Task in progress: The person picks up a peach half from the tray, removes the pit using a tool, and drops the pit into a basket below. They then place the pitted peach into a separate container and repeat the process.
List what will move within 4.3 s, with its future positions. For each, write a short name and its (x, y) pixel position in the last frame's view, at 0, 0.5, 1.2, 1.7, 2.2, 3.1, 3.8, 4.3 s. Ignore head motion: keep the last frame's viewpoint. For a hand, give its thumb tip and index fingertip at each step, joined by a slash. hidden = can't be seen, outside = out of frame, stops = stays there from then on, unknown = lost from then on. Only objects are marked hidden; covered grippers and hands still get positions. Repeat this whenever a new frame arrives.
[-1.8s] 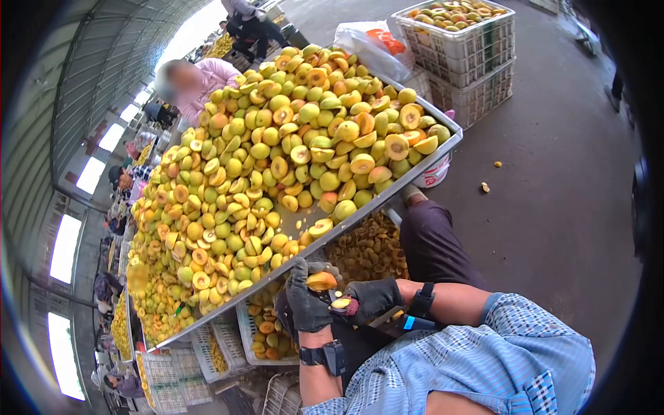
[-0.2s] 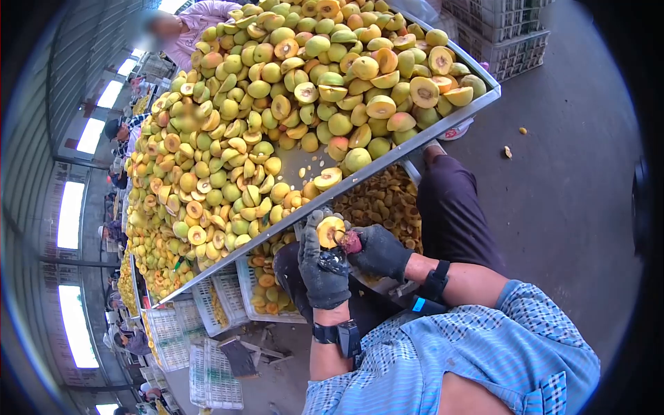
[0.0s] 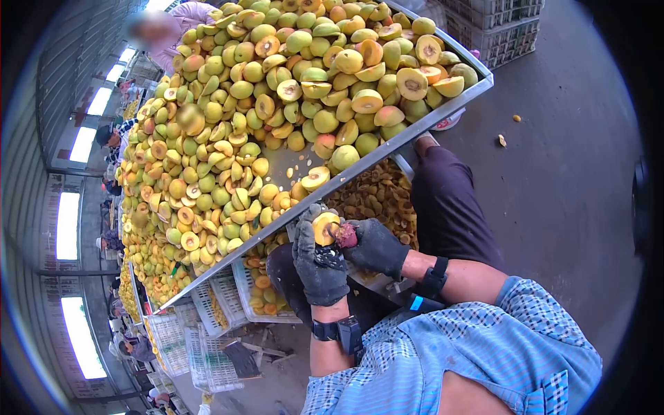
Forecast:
red-handled pitting tool: (345, 236) (353, 233) (354, 231) (357, 230) (358, 272) (360, 249) (361, 217) (346, 238)
yellow peach half: (326, 228) (331, 223) (338, 222) (348, 215) (341, 263) hidden hidden hidden
yellow-green peach half: hidden hidden hidden hidden hidden (288, 91) (291, 230) (308, 239)
peach pit with yellow flesh: hidden hidden hidden hidden (344, 270) (349, 248) (357, 205) (352, 224)
left hand: (327, 229)/(318, 215) (313, 221)/(328, 209) (307, 212)/(331, 201) (319, 206)/(339, 201) (314, 242)/(338, 246) (284, 93)/(277, 94) (288, 232)/(290, 208) (284, 234)/(295, 218)
right hand: (332, 246)/(337, 239) (333, 251)/(334, 243) (343, 241)/(347, 237) (347, 247)/(346, 241) (350, 286)/(336, 281) (366, 251)/(364, 248) (352, 236)/(353, 232) (346, 254)/(339, 249)

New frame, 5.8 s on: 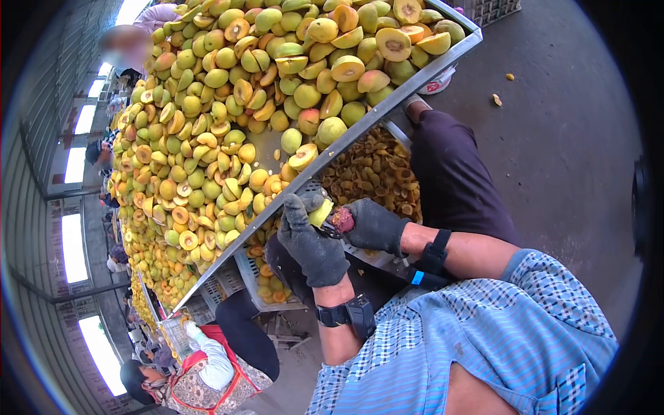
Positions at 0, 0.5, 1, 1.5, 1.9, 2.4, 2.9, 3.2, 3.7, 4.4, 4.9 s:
red-handled pitting tool: (342, 220) (347, 218) (355, 228) (367, 238) (350, 194) (347, 205) (341, 234) (345, 223) (346, 234) (351, 196) (338, 234)
yellow-green peach half: (321, 213) (330, 205) (357, 215) (256, 259) hidden hidden hidden hidden hidden hidden hidden
yellow-green peach half: hidden hidden hidden hidden hidden (271, 196) (313, 227) (323, 222) (309, 229) (318, 221) (306, 228)
peach pit with yellow flesh: hidden hidden hidden (356, 238) (340, 185) (336, 200) hidden hidden hidden hidden hidden
left hand: (284, 202)/(312, 199) (299, 191)/(325, 192) (327, 192)/(350, 205) (237, 245)/(248, 242) (267, 152)/(265, 147) (255, 210)/(261, 181) (291, 226)/(302, 211) (291, 213)/(316, 202) (292, 226)/(307, 213) (292, 214)/(319, 206) (270, 225)/(297, 209)
right hand: (338, 233)/(337, 228) (345, 240)/(338, 238) (363, 259)/(351, 253) (372, 243)/(366, 237) (354, 217)/(348, 210) (349, 215)/(350, 209) (345, 259)/(340, 255) (343, 237)/(342, 229) (336, 248)/(340, 242) (336, 223)/(323, 204) (334, 256)/(332, 239)

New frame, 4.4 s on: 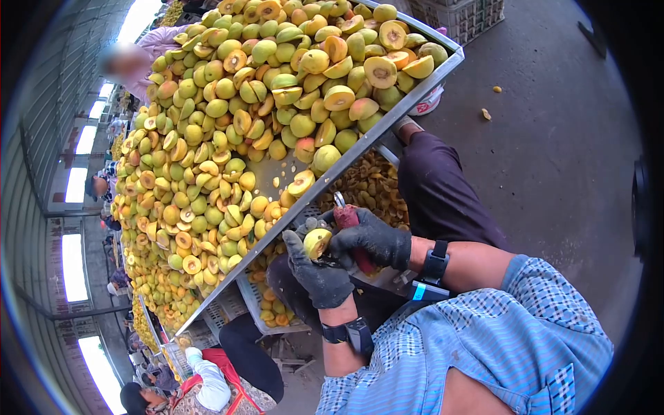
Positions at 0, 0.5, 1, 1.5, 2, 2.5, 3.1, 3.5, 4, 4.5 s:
red-handled pitting tool: (347, 219) (336, 255) (337, 253) (343, 247) (342, 239) (357, 240) (343, 289) (343, 225) (359, 201) (347, 233)
yellow-green peach half: (316, 243) (305, 249) (310, 248) (321, 239) (328, 231) (355, 230) (271, 276) hidden hidden hidden
large yellow peach half: (301, 184) (301, 184) (301, 184) (301, 184) (301, 184) (301, 184) (301, 184) (301, 184) (294, 180) (284, 200)
left hand: (291, 237)/(317, 228) (272, 247)/(297, 233) (275, 240)/(303, 234) (288, 226)/(313, 228) (299, 213)/(325, 216) (337, 204)/(349, 214) (249, 264)/(266, 262) (267, 197)/(260, 193) (299, 184)/(288, 171) (279, 201)/(274, 188)
right hand: (333, 244)/(321, 227) (333, 275)/(331, 259) (334, 268)/(331, 257) (337, 263)/(338, 258) (330, 260)/(330, 253) (350, 263)/(348, 261) (352, 307)/(344, 297) (339, 242)/(341, 233) (345, 222)/(349, 217) (344, 253)/(344, 242)

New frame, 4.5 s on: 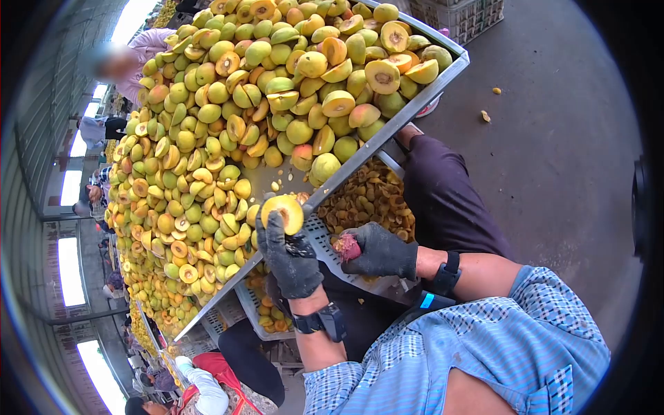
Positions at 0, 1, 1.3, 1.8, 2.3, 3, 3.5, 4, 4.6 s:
red-handled pitting tool: (348, 247) (347, 249) (345, 247) (349, 254) (346, 255) (350, 269) (348, 244) (362, 228) (353, 238)
large yellow peach half: (282, 215) (302, 242) (318, 247) (327, 252) (332, 251) (278, 289) hidden hidden hidden
yellow peach half: hidden hidden hidden hidden hidden hidden hidden (259, 150) (223, 221)
peach pit with yellow flesh: hidden hidden hidden hidden hidden (340, 272) (336, 240) (357, 228) hidden
left hand: (277, 216)/(271, 202) (293, 247)/(298, 225) (288, 243)/(305, 224) (293, 237)/(307, 224) (293, 237)/(320, 228) (235, 277)/(266, 268) (228, 191)/(225, 183) (264, 142)/(251, 145) (224, 215)/(220, 201)
right hand: (345, 267)/(345, 256) (347, 268)/(346, 255) (343, 261)/(346, 252) (349, 270)/(352, 266) (341, 269)/(338, 265) (352, 281)/(349, 276) (344, 255)/(351, 254) (345, 240)/(351, 234) (351, 246)/(353, 239)

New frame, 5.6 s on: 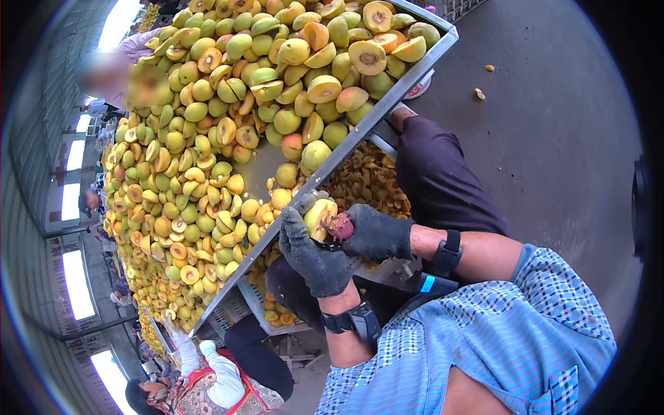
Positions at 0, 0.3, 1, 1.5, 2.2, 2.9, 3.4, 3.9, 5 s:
red-handled pitting tool: (340, 227) (339, 235) (358, 248) (358, 268) (359, 255) (350, 234) (345, 253) (345, 237) (358, 264)
yellow peach half: (321, 219) (322, 225) (357, 234) (258, 281) hidden hidden hidden hidden hidden
orange-yellow peach half: (226, 131) (226, 131) (226, 131) (226, 131) (231, 118) (323, 244) (315, 241) (317, 242) (349, 263)
left hand: (284, 216)/(310, 200) (284, 213)/(313, 207) (327, 207)/(340, 210) (232, 271)/(245, 270) (244, 120)/(229, 122) (331, 259)/(309, 239) (289, 249)/(305, 224) (304, 244)/(305, 224) (324, 233)/(352, 237)
right hand: (330, 249)/(334, 243) (333, 258)/(331, 252) (361, 278)/(347, 269) (358, 273)/(361, 265) (364, 257)/(362, 251) (329, 246)/(329, 248) (354, 269)/(341, 254) (341, 255)/(340, 245) (362, 286)/(333, 274)

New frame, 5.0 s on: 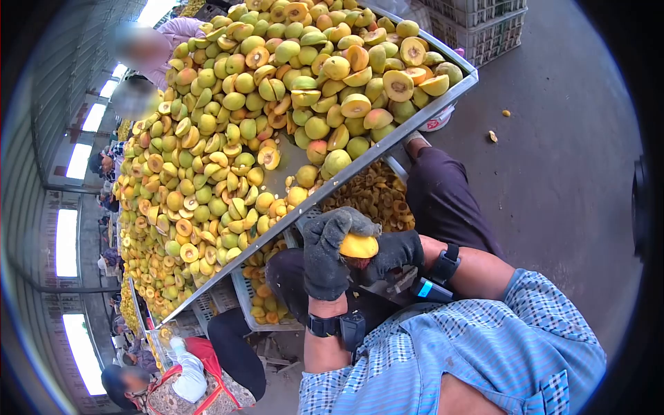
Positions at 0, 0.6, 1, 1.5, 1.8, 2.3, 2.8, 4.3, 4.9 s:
red-handled pitting tool: (359, 261) (353, 256) (356, 209) (347, 236) (344, 234) (349, 230) (351, 227) (347, 239) (359, 241)
yellow peach half: (269, 158) (269, 158) (274, 154) (276, 178) (306, 202) (324, 215) (336, 219) (329, 230) (340, 231)
left hand: (341, 217)/(362, 228) (208, 248)/(209, 238) (276, 165)/(269, 142) (283, 181)/(275, 170) (302, 203)/(298, 185) (303, 213)/(311, 197) (321, 213)/(327, 204) (299, 223)/(319, 213) (317, 219)/(337, 216)
right hand: (359, 281)/(335, 268) (350, 280)/(348, 274) (342, 225)/(346, 223) (345, 247)/(344, 241) (338, 246)/(344, 233) (341, 242)/(347, 233) (344, 235)/(345, 234) (335, 250)/(337, 244) (343, 259)/(341, 252)

